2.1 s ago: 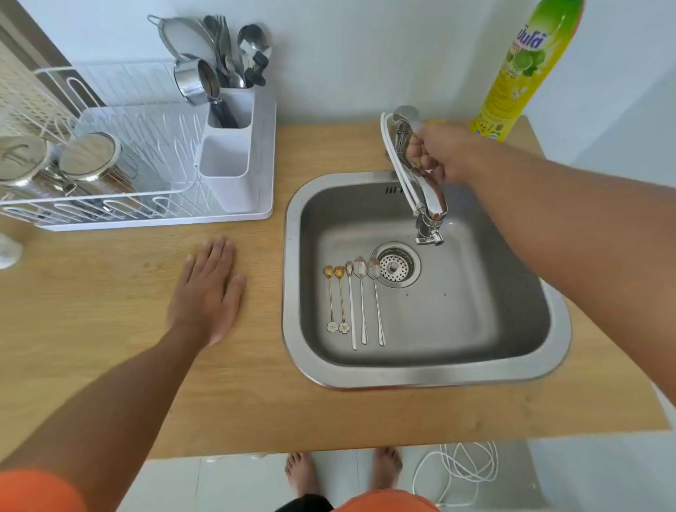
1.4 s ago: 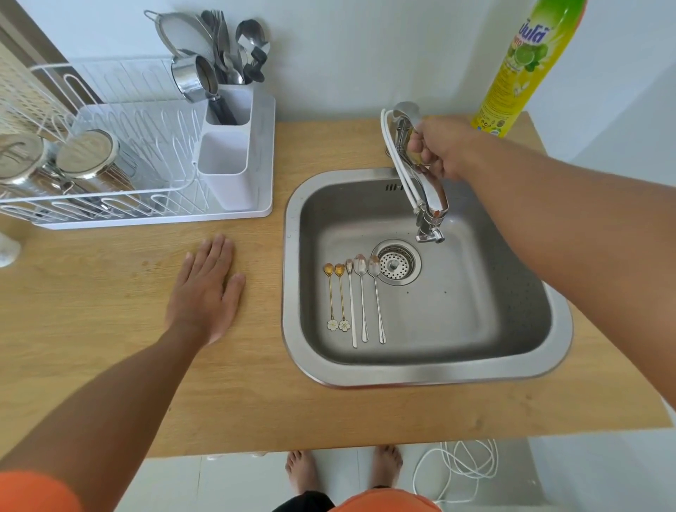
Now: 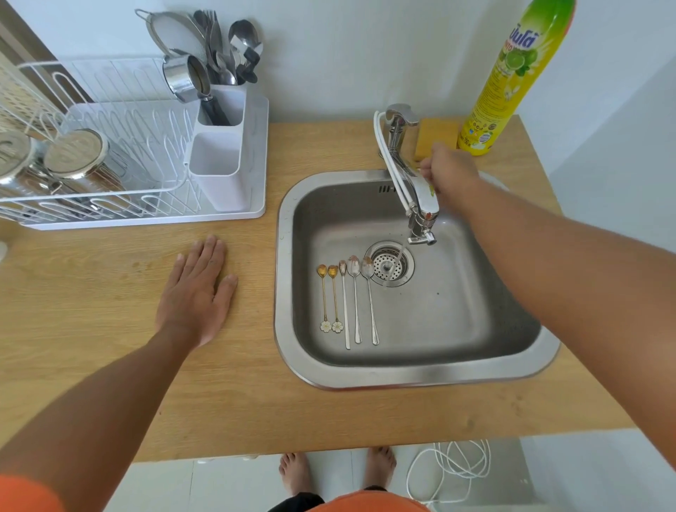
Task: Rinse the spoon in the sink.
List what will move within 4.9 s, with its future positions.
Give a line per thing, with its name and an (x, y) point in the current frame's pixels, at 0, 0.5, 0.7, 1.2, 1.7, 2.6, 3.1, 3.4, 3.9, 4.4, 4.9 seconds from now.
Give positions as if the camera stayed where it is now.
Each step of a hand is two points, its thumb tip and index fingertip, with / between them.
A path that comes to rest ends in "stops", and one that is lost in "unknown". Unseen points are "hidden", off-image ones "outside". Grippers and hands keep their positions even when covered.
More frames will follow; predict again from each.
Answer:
long silver spoon: (371, 299) (371, 299) (371, 299) (369, 296) (380, 302) (405, 302) (408, 296) (403, 283) (403, 275) (405, 279) (413, 293)
left hand: (229, 273)/(218, 240) (230, 273)/(217, 240) (230, 273)/(218, 241) (241, 280)/(233, 252) (348, 296)/(350, 274) (394, 275)/(403, 277) (381, 272)/(394, 276) (393, 268)/(393, 273) (388, 272)/(397, 270) (379, 264)/(392, 268) (373, 262)/(389, 266)
right hand: (434, 153)/(421, 167) (401, 269)/(399, 277) (388, 284)/(382, 290) (374, 295)/(377, 295) (375, 302)/(380, 311) (391, 298)/(395, 305) (390, 276)/(385, 289) (398, 277)/(396, 285) (399, 272)/(394, 287) (403, 275)/(398, 285) (393, 272)/(394, 288)

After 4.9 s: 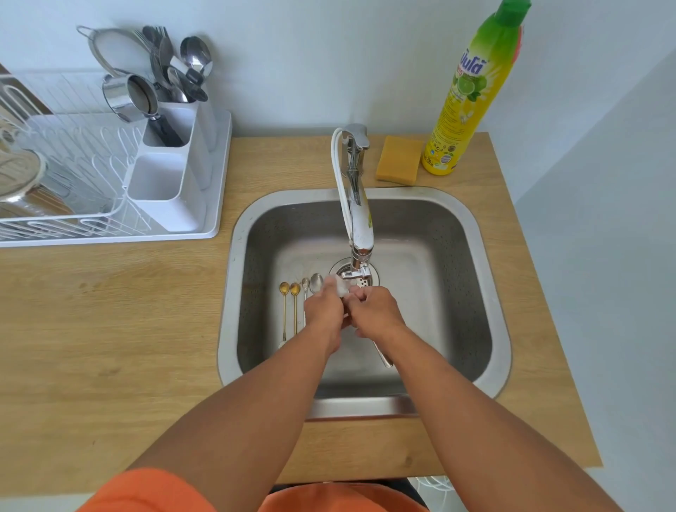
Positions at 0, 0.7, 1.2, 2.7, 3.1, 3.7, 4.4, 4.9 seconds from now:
long silver spoon: (362, 321) (365, 323) (362, 313) (354, 298) (352, 295) (345, 301) (348, 282) (345, 282)
left hand: (331, 283)/(347, 288) (347, 280)/(371, 283) (358, 287)/(359, 284) (348, 274)/(353, 271) (350, 283)/(356, 277) (344, 279)/(347, 282) (348, 278)/(362, 276) (323, 287)/(341, 291)
right hand: (348, 295)/(348, 312) (354, 307)/(356, 309) (367, 317)/(368, 325) (353, 302)/(358, 304) (350, 297)/(351, 299) (340, 293)/(337, 304) (347, 280)/(342, 286) (339, 284)/(335, 282)

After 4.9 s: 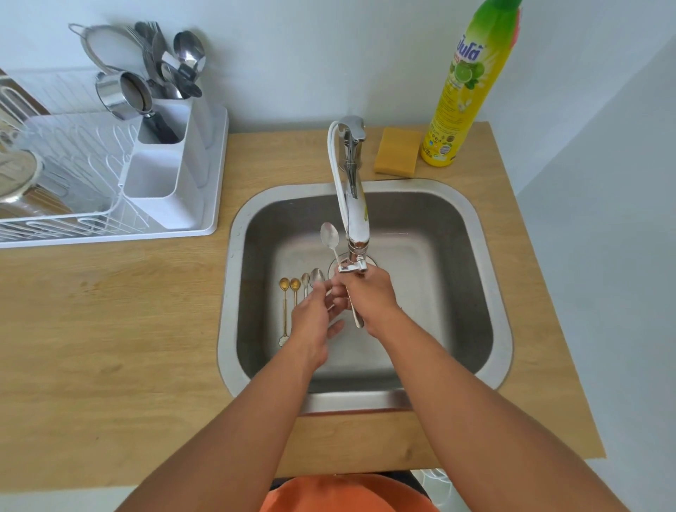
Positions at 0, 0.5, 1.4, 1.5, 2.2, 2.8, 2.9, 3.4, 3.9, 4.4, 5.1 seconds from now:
long silver spoon: (343, 277) (373, 316) (354, 285) (353, 284) (359, 302) (376, 301) (375, 304) (365, 311) (369, 313) (386, 308) (389, 311)
long silver spoon: (317, 280) (317, 280) (317, 280) (317, 280) (318, 311) (337, 317) (343, 313) (354, 305) (361, 308) (378, 306) (382, 315)
left hand: (322, 282)/(340, 285) (342, 265)/(355, 267) (341, 282)/(355, 276) (332, 287)/(339, 276) (318, 301)/(316, 307) (335, 305)/(334, 307) (341, 302)/(337, 303) (350, 293)/(348, 294) (347, 272)/(337, 272) (345, 271)/(355, 272) (339, 275)/(355, 286)
right hand: (338, 278)/(333, 277) (369, 309)/(364, 311) (356, 284)/(347, 295) (356, 281)/(346, 288) (354, 284)/(348, 288) (372, 297)/(367, 303) (370, 299)/(366, 304) (361, 300)/(357, 306) (368, 305)/(361, 312) (385, 302)/(379, 308) (389, 311)/(386, 319)

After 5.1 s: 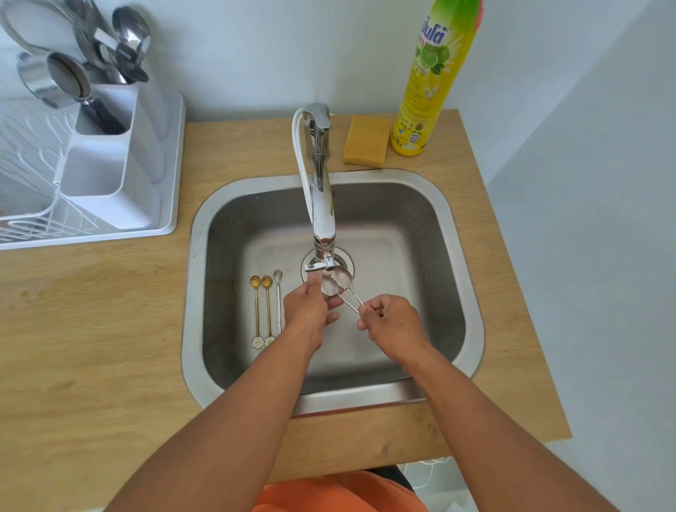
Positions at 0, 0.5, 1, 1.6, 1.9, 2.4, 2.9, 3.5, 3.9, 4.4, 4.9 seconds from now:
long silver spoon: (363, 306) (361, 311) (357, 310) (357, 309) (351, 309) (345, 311) (341, 310) (323, 297) (304, 256) (336, 300) (345, 308)
long silver spoon: (356, 310) (353, 315) (348, 315) (350, 315) (343, 310) (339, 310) (338, 309) (320, 295) (304, 258) (336, 302) (346, 310)
left hand: (311, 271)/(328, 282) (335, 275)/(325, 285) (311, 283)/(326, 285) (304, 284)/(326, 277) (305, 273)/(313, 269) (307, 270)/(310, 274) (318, 270)/(316, 262) (284, 244)/(295, 254) (277, 310)/(281, 312) (275, 296)/(274, 303) (283, 306)/(276, 313)
right hand: (364, 306)/(360, 315) (358, 312)/(355, 318) (357, 311)/(352, 318) (353, 309)/(351, 315) (345, 303)/(342, 308) (339, 303)/(339, 309) (339, 303)/(328, 310) (323, 290)/(314, 299) (301, 256)/(293, 262) (332, 289)/(324, 294) (345, 306)/(338, 311)

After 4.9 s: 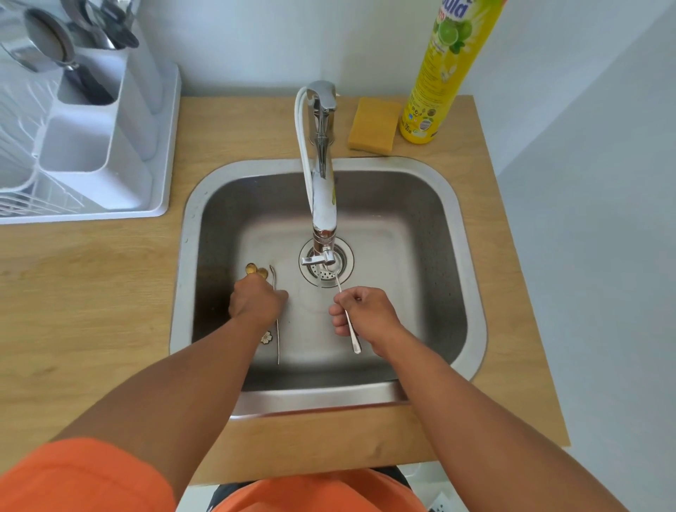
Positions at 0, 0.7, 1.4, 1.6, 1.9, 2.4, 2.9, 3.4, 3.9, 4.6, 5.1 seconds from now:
long silver spoon: (343, 302) (337, 302) (343, 308) (337, 303) (337, 298) (347, 296) (364, 283) (377, 285) (359, 296) (368, 303) (362, 290)
long silver spoon: (344, 304) (338, 304) (344, 310) (338, 305) (338, 300) (347, 299) (363, 285) (377, 286) (359, 297) (368, 304) (362, 292)
slim silver stirring spoon: (277, 314) (293, 299) (296, 309) (302, 303) (308, 305) (338, 309) (369, 291) (385, 296) (362, 330) (374, 348) (366, 334)
left hand: (279, 296)/(271, 303) (303, 289)/(297, 294) (305, 280)/(300, 286) (306, 273)/(301, 278) (312, 270)/(306, 273) (329, 263)/(315, 260) (319, 256)/(334, 263) (332, 264)/(335, 263) (321, 276)/(314, 273) (328, 273)/(326, 272) (328, 266)/(339, 268)
right hand: (343, 299)/(336, 304) (338, 297)/(329, 299) (337, 299)/(330, 303) (333, 296)/(327, 303) (335, 291)/(324, 294) (348, 289)/(341, 301) (367, 279)/(360, 292) (377, 285)/(371, 299) (360, 292)/(353, 305) (364, 304)/(360, 310) (361, 286)/(354, 295)

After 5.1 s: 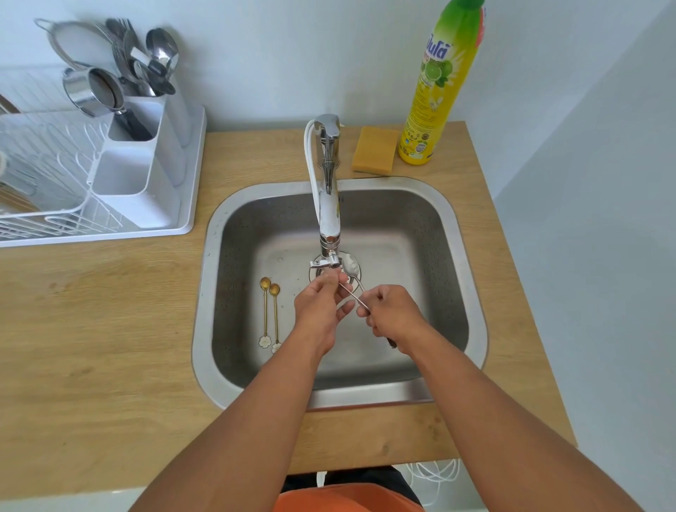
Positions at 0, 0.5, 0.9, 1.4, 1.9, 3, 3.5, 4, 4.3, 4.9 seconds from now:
long silver spoon: (368, 299) (370, 286) (374, 283) (364, 306) (366, 306) (352, 302) (327, 279) (349, 306) (354, 307) (343, 299)
long silver spoon: (368, 300) (370, 287) (374, 284) (364, 307) (366, 307) (352, 303) (327, 280) (349, 307) (354, 308) (343, 300)
slim silver stirring spoon: (358, 301) (355, 297) (360, 293) (356, 306) (356, 312) (346, 304) (319, 284) (347, 309) (355, 313) (345, 304)
left hand: (336, 276)/(345, 277) (312, 269)/(326, 268) (332, 269)/(336, 270) (329, 267)/(329, 267) (330, 273)/(332, 273) (337, 272)/(340, 277) (313, 271)/(313, 271) (335, 273)/(335, 278) (348, 277)/(343, 285) (305, 286)/(310, 298)
right hand: (367, 294)/(360, 303) (372, 285)/(371, 297) (376, 282)/(378, 293) (359, 301)/(354, 307) (367, 306)/(361, 316) (352, 292)/(347, 303) (328, 272)/(323, 284) (348, 292)/(343, 303) (356, 298)/(346, 310) (343, 292)/(332, 299)

